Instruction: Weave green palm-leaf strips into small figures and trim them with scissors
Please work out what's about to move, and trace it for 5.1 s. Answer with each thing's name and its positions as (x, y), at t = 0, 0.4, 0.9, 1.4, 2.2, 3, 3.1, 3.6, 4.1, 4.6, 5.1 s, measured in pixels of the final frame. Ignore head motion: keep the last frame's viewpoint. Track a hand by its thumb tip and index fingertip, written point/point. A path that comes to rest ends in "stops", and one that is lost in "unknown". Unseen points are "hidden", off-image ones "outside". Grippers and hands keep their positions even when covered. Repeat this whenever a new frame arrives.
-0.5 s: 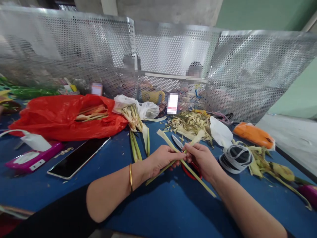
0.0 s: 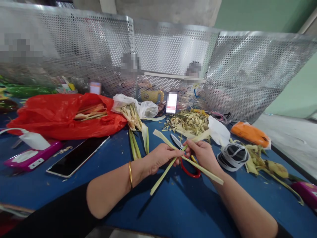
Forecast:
pale green palm-leaf strip weaving: (179, 154) (176, 146) (175, 143) (184, 144) (179, 151) (179, 162) (176, 153) (170, 146) (173, 146) (177, 148) (179, 148)
left hand: (187, 151)/(182, 160) (179, 143)/(178, 148) (175, 137)/(177, 143) (184, 147)/(184, 144) (185, 147)/(186, 153) (188, 157)/(186, 170) (181, 149)/(182, 157) (173, 140)/(177, 141) (178, 139)/(182, 147) (181, 144)/(184, 149) (183, 152)/(188, 148)
right hand: (187, 139)/(185, 145) (176, 152)/(174, 153) (180, 146)/(180, 141) (194, 135)/(192, 139) (188, 138)/(187, 145) (184, 144)/(185, 148) (182, 151)/(181, 154) (176, 157)/(175, 161) (176, 157)/(173, 158) (181, 146)/(184, 150) (182, 144)/(185, 147)

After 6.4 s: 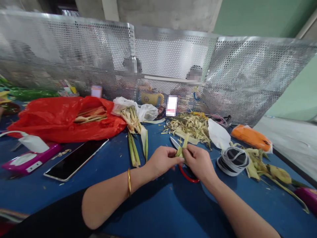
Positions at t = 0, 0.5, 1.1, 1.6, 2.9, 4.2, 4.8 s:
pale green palm-leaf strip weaving: (181, 151) (173, 145) (178, 151) (177, 150) (180, 159) (173, 147) (173, 144)
left hand: (186, 159)/(184, 164) (176, 145)/(172, 145) (180, 153)/(176, 150) (181, 153)/(178, 154) (188, 164)/(180, 169) (184, 151)/(175, 156) (183, 152)/(176, 154)
right hand: (184, 149)/(188, 159) (185, 151)/(181, 146) (186, 143)/(185, 149) (182, 150)/(185, 154) (189, 141)/(188, 142) (172, 164)/(171, 168) (174, 161)/(170, 163)

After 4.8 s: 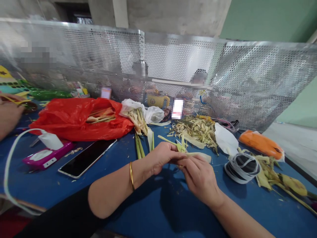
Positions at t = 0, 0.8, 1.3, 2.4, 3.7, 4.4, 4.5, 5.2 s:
pale green palm-leaf strip weaving: (181, 148) (180, 149) (182, 151) (186, 164) (183, 156) (190, 169) (190, 168) (183, 156)
left hand: (191, 156)/(184, 158) (185, 147)/(182, 151) (188, 148)/(181, 154) (196, 164)/(190, 172) (188, 144)/(190, 163) (198, 167)/(187, 175) (199, 167)/(186, 175) (189, 154)/(182, 161)
right hand: (181, 165)/(177, 167) (174, 182)/(168, 181) (184, 158)/(187, 168) (193, 148)/(196, 161) (203, 141)/(202, 147) (193, 150)/(192, 156) (194, 149)/(193, 155) (187, 163)/(196, 173)

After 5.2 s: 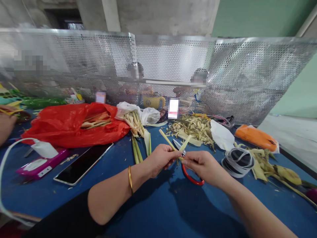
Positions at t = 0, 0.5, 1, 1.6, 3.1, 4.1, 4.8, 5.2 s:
pale green palm-leaf strip weaving: (179, 154) (187, 175) (187, 170) (186, 164) (181, 144) (179, 149) (185, 160) (188, 178)
left hand: (185, 152)/(178, 159) (198, 171)/(191, 182) (195, 166)/(189, 175) (191, 161)/(185, 173) (185, 148)/(184, 146) (182, 151)/(182, 151) (189, 160)/(185, 168) (195, 178)/(186, 188)
right hand: (183, 160)/(192, 170) (182, 158)/(186, 164) (190, 146)/(190, 150) (188, 147)/(188, 154) (183, 151)/(183, 161) (182, 157)/(182, 165) (198, 140)/(197, 144) (180, 155)/(184, 163)

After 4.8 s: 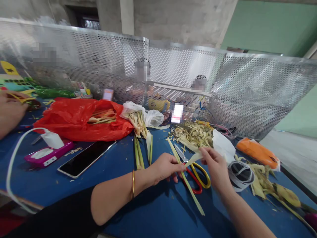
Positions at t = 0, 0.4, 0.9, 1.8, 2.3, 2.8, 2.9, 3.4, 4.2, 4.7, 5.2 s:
pale green palm-leaf strip weaving: (184, 167) (186, 186) (180, 162) (182, 158) (185, 161) (177, 154) (178, 154) (183, 161) (181, 157) (184, 160) (183, 160)
left hand: (189, 168)/(184, 175) (193, 186)/(183, 195) (183, 160)/(184, 167) (188, 163)/(187, 162) (190, 164)/(188, 161) (182, 156)/(179, 153) (184, 156)/(179, 153) (188, 167)/(188, 167) (185, 160)/(183, 158) (188, 164)/(185, 162) (186, 165)/(180, 160)
right hand: (199, 149)/(198, 153) (181, 162)/(183, 170) (187, 165)/(183, 166) (176, 176)/(173, 175) (187, 160)/(187, 164) (185, 167)/(178, 165) (185, 166)/(175, 164) (190, 159)/(187, 163) (189, 170)/(182, 158) (189, 156)/(188, 162) (187, 161)/(190, 168)

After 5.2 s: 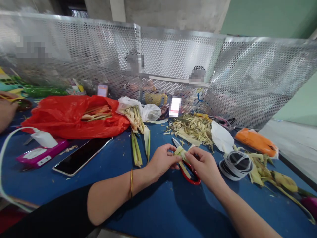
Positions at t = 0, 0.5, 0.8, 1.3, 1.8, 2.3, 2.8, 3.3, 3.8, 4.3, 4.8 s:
pale green palm-leaf strip weaving: (181, 153) (182, 156) (182, 156) (182, 156) (183, 157) (186, 166) (188, 170) (188, 179) (178, 156) (180, 158) (176, 152)
left hand: (184, 158)/(178, 153) (184, 160)/(180, 158) (184, 160)/(181, 159) (184, 160)/(181, 159) (184, 158)/(184, 158) (184, 167)/(185, 166) (188, 175)/(189, 178) (197, 186)/(193, 191) (188, 155)/(186, 160) (188, 161)/(186, 166) (186, 154)/(179, 160)
right hand: (185, 153)/(188, 161) (183, 153)/(185, 152) (183, 155)/(184, 153) (183, 155)/(189, 149) (184, 155)/(188, 150) (185, 157)/(189, 163) (187, 151)/(189, 159) (184, 155)/(185, 162) (193, 144)/(186, 148) (190, 148)/(191, 153) (184, 162)/(179, 161)

